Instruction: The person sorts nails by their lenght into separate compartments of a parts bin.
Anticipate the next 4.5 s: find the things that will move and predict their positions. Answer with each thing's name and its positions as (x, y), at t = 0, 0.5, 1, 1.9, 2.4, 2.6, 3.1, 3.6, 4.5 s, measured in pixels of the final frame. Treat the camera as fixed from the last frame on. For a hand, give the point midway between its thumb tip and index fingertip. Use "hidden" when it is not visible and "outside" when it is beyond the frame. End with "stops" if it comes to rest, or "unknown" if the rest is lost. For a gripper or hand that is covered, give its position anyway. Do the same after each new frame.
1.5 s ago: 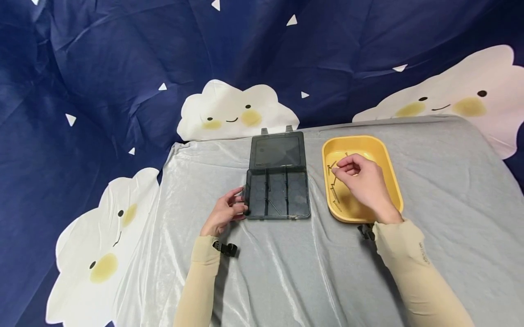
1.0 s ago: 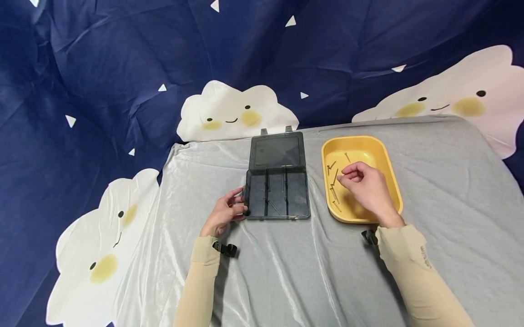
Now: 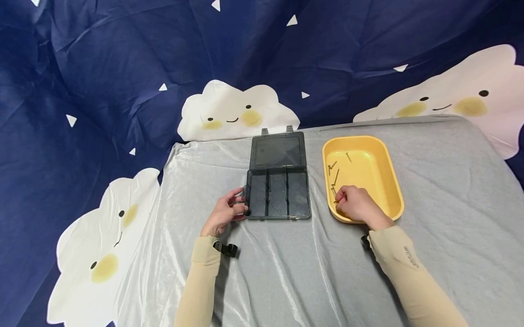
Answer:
right hand: (346, 204) (345, 205) (347, 205) (344, 202) (351, 189) (353, 186) (345, 175) (347, 177) (354, 185)

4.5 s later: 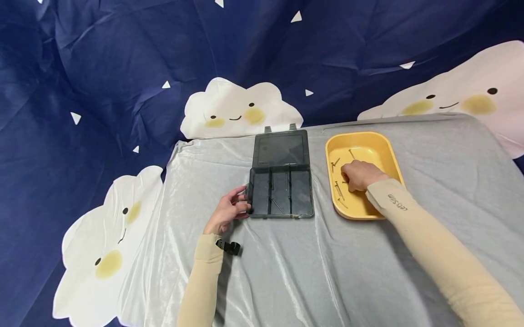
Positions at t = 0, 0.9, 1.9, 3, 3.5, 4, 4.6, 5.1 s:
long dark nail: (345, 182) hidden (351, 166) (345, 157) (334, 157) (322, 163) (298, 180) (285, 189)
right hand: (358, 184) (358, 182) (361, 172) (358, 162) (348, 161) (334, 166) (308, 179) (295, 187)

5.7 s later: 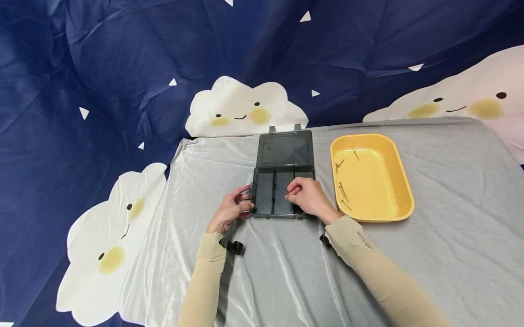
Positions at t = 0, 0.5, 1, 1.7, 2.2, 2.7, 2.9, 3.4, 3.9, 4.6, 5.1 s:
right hand: (293, 195) (294, 193) (299, 186) (324, 167) (350, 151) (365, 149) (361, 157) (355, 181) (351, 185) (362, 182) (367, 186)

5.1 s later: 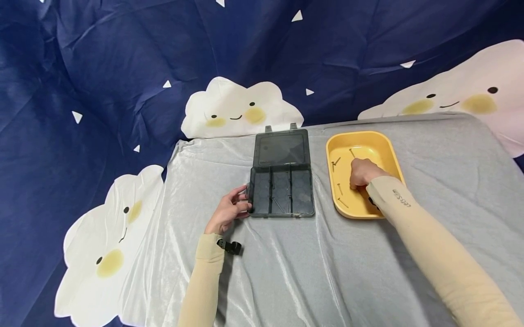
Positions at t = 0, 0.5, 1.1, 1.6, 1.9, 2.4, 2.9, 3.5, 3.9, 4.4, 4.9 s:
long dark nail: hidden hidden hidden (355, 182) (357, 178) (360, 172) (361, 168) (353, 166) (340, 165) (315, 167) (289, 182)
right hand: (362, 183) (363, 184) (361, 184) (362, 177) (364, 174) (366, 167) (362, 162) (353, 157) (344, 153) (319, 159) (296, 173)

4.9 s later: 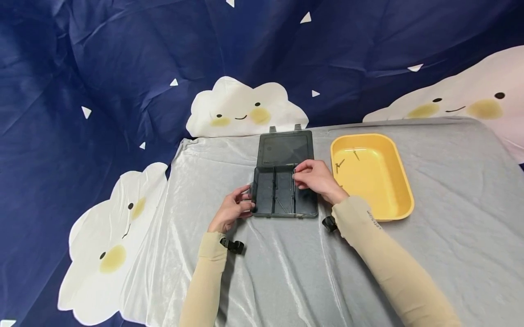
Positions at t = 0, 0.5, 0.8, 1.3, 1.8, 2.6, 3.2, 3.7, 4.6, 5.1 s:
right hand: (300, 174) (295, 181) (297, 178) (312, 164) (331, 155) (357, 169) (354, 201) (353, 204) (353, 202) (355, 200)

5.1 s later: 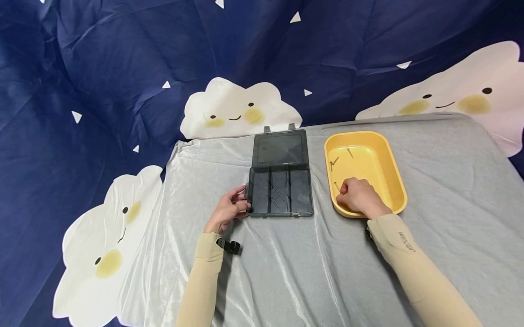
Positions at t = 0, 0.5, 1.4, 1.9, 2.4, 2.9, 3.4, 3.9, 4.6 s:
short thin nail: (339, 198) (345, 189) (322, 162) (303, 164) (300, 173) hidden hidden hidden hidden
right hand: (349, 197) (354, 185) (327, 158) (311, 159) (308, 170) (309, 166) (313, 159) (329, 151) (347, 168)

